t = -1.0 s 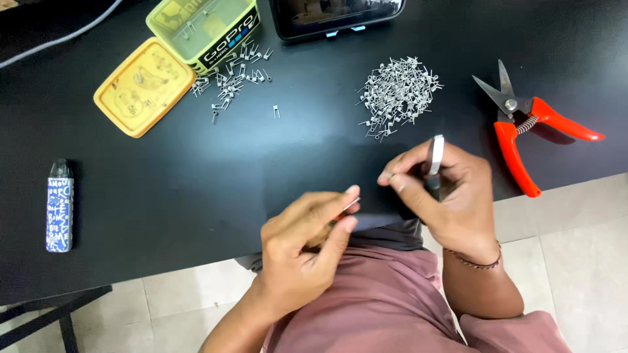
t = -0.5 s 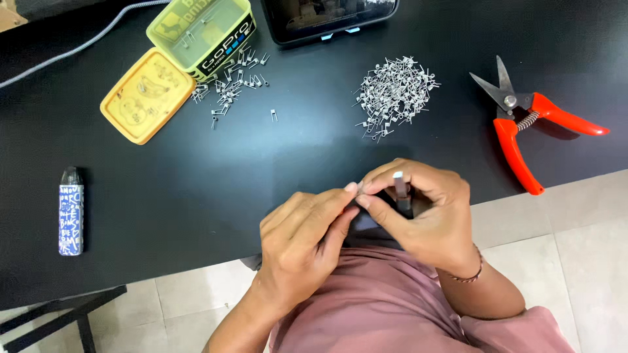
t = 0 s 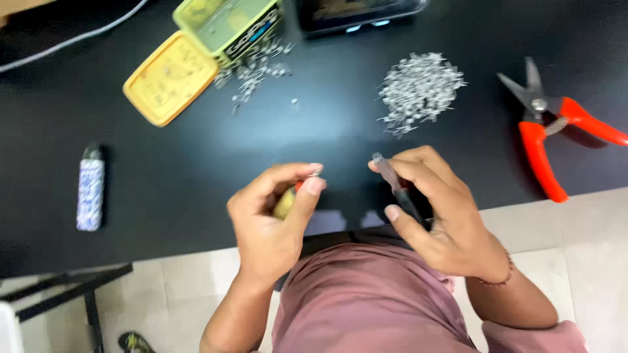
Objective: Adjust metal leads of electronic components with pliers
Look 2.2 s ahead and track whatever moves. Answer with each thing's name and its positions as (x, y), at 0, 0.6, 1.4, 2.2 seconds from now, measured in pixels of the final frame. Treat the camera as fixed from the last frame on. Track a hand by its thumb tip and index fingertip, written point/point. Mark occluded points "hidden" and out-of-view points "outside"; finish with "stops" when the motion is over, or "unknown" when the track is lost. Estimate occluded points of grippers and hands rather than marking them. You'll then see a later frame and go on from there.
black-handled pliers: (400, 193) (373, 200) (375, 195) (380, 194)
small wire coil component: (316, 175) (314, 177) (315, 166) (316, 160)
left hand: (316, 182)/(315, 174) (316, 193)/(315, 173) (310, 179)/(310, 163) (302, 167)/(309, 154)
right hand: (388, 203)/(377, 164) (349, 205)/(346, 179) (355, 197)/(349, 173) (363, 197)/(354, 174)

